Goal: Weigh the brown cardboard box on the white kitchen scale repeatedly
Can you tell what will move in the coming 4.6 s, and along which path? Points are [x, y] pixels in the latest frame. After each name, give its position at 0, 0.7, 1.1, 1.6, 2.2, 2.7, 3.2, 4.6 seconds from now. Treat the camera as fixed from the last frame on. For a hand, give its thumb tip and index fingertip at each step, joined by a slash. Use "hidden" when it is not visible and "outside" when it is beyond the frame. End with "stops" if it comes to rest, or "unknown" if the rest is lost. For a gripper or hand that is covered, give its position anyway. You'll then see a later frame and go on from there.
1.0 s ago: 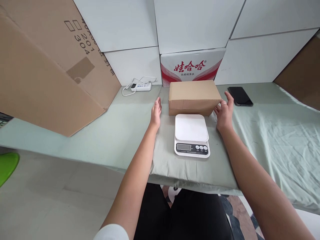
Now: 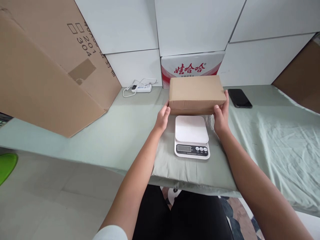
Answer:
small brown cardboard box: [197, 95] [203, 116] [202, 117] [202, 117] [201, 87] [195, 99] [195, 99] [197, 96]
left hand: [169, 105]/[173, 98] [164, 137]/[170, 119] [154, 133]/[159, 115] [153, 132]/[161, 116] [165, 101]/[171, 93] [167, 104]/[168, 101] [168, 103]/[171, 101] [166, 105]/[171, 101]
right hand: [214, 106]/[222, 88] [226, 134]/[238, 113] [237, 132]/[251, 111] unknown

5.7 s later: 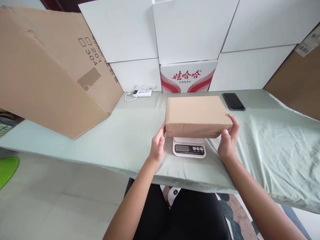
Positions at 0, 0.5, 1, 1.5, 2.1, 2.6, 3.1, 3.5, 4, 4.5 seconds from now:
small brown cardboard box: [197, 117] [197, 117] [197, 88] [191, 103] stops
left hand: [162, 135]/[168, 121] [161, 133]/[167, 121] [162, 106]/[169, 99] [166, 106]/[171, 105] [161, 105]/[162, 103] [150, 103]/[155, 101] [151, 104]/[156, 102] [152, 104]/[158, 103] [162, 106]/[167, 104] [166, 107]/[170, 105]
right hand: [222, 130]/[226, 114] [224, 129]/[227, 113] [222, 104]/[228, 84] [209, 107]/[212, 97] [217, 105]/[222, 97] [221, 105]/[222, 100] [218, 105]/[217, 101] [217, 105]/[215, 101] [212, 106]/[211, 99] [208, 107]/[209, 97]

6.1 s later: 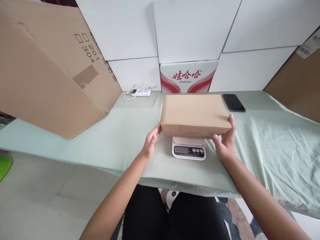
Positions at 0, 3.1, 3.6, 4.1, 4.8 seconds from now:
small brown cardboard box: [195, 116] [190, 100] [189, 104] stops
left hand: [154, 134]/[165, 122] [165, 105]/[170, 104] [163, 105]/[169, 103] [160, 104]/[165, 104] [154, 104]/[160, 103]
right hand: [208, 139]/[226, 116] [207, 109]/[213, 94] [206, 110]/[210, 97] unknown

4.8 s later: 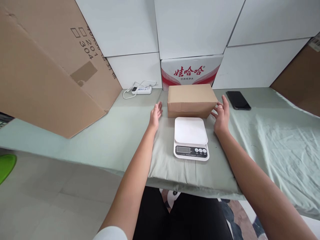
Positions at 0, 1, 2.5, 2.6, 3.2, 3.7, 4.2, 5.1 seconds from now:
small brown cardboard box: [192, 101] [192, 101] [192, 98] [192, 97] [201, 117] stops
left hand: [154, 102]/[160, 100] [162, 103]/[167, 102] [165, 104]/[170, 101] [165, 104]/[170, 100] unknown
right hand: [218, 106]/[221, 96] [216, 105]/[217, 97] [211, 108]/[218, 92] [211, 109]/[219, 92] [224, 137]/[238, 115] [225, 135]/[234, 115] [225, 135]/[232, 117] unknown

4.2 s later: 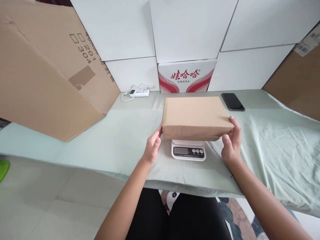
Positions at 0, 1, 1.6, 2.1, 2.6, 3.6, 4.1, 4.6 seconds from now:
small brown cardboard box: [197, 119] [196, 119] [196, 119] [196, 118] [191, 96] [188, 103] stops
left hand: [159, 137]/[166, 122] [144, 131]/[150, 116] [159, 132]/[162, 120] [167, 134]/[167, 123] [170, 103]/[171, 99] [144, 101]/[143, 97] [157, 103]/[157, 100] [166, 107]/[169, 104]

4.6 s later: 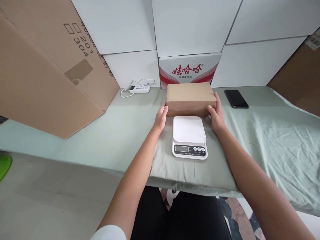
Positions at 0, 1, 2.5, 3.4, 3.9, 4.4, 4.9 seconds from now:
small brown cardboard box: [190, 100] [190, 100] [191, 100] [190, 100] [194, 96] [201, 116] [198, 117]
left hand: [167, 104]/[170, 101] [168, 104]/[170, 101] [163, 104]/[164, 101] [167, 105]/[170, 102] [166, 105]/[169, 97] [164, 133]/[169, 117] [164, 132]/[168, 117]
right hand: [206, 107]/[213, 92] [207, 107]/[212, 93] [210, 106]/[216, 92] [208, 108]/[212, 94] [211, 107]/[220, 87] [223, 132]/[233, 111] [223, 131]/[231, 111]

